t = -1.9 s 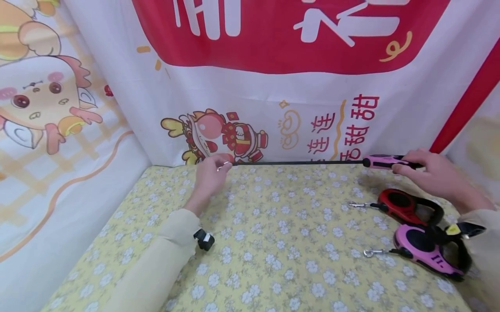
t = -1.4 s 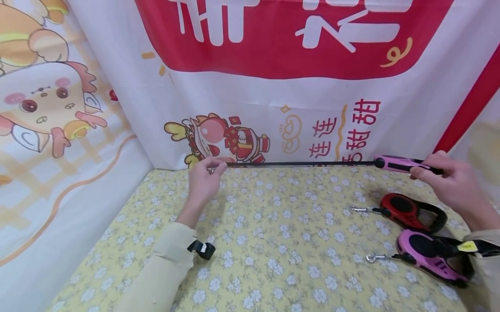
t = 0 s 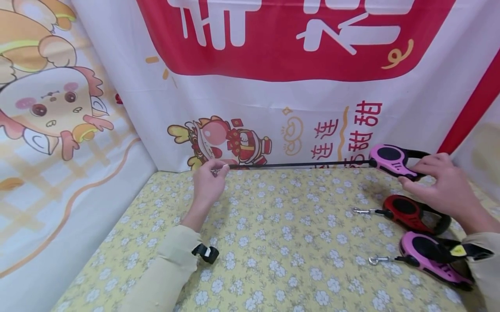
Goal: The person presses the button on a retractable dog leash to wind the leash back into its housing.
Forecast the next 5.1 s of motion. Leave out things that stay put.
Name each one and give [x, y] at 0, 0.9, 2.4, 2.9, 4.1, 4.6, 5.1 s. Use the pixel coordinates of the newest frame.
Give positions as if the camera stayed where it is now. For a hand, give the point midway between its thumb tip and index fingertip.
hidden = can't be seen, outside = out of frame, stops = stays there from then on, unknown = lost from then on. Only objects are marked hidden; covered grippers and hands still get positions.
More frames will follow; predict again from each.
pink retractable dog leash: [395, 161] [390, 161] [383, 165] [382, 166] stops
left hand: [225, 166] [226, 167] [232, 171] [234, 171] [239, 173] stops
right hand: [399, 176] [392, 177] [388, 178] stops

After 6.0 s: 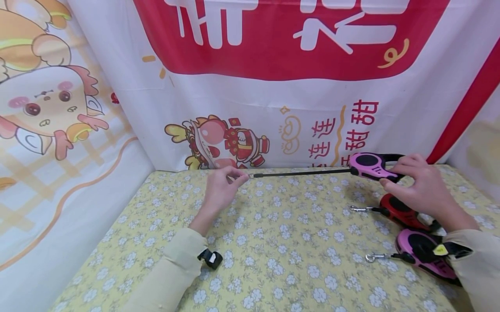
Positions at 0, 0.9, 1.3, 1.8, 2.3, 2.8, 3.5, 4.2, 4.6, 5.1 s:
pink retractable dog leash: [373, 166] [372, 166] [371, 167] [369, 167] [368, 168] [367, 169] [366, 169] [363, 168] stops
left hand: [243, 176] [246, 177] [247, 178] [248, 178] [250, 178] [252, 179] [254, 180] [255, 180] stops
right hand: [379, 177] [377, 178] [377, 178] [376, 179] [375, 179] [374, 179] [373, 179] [370, 179] stops

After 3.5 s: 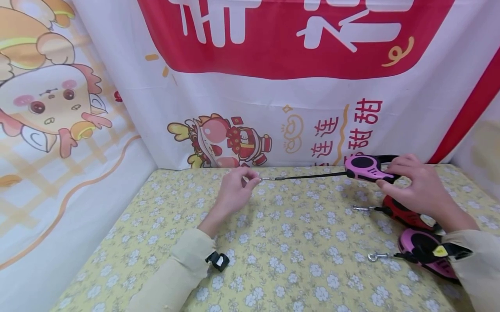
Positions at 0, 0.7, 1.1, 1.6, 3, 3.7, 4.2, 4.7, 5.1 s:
pink retractable dog leash: [369, 168] [366, 168] [364, 168] [364, 168] [360, 168] [359, 167] [358, 167] stops
left hand: [256, 179] [257, 179] [259, 180] [261, 180] [263, 181] stops
right hand: [376, 179] [373, 178] [371, 179] [371, 179] [366, 180] [364, 180] stops

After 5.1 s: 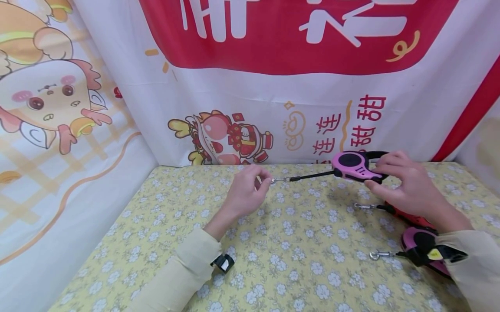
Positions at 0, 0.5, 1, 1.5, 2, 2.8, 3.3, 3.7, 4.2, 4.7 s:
pink retractable dog leash: [357, 166] [355, 167] [353, 168] [352, 169] [350, 169] [347, 170] [345, 170] [344, 170] stops
left hand: [267, 180] [268, 180] [269, 181] [268, 182] [269, 181] [271, 182] [272, 182] [273, 181] [276, 183] [279, 185]
right hand: [363, 179] [362, 181] [361, 181] [359, 182] [356, 183] [352, 184] [351, 185] [349, 185] stops

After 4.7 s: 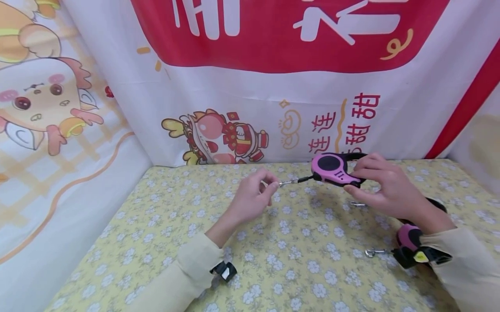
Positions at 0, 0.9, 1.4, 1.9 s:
left hand: [275, 184] [280, 181] [290, 178] unknown
right hand: [342, 185] [341, 183] [351, 182] unknown

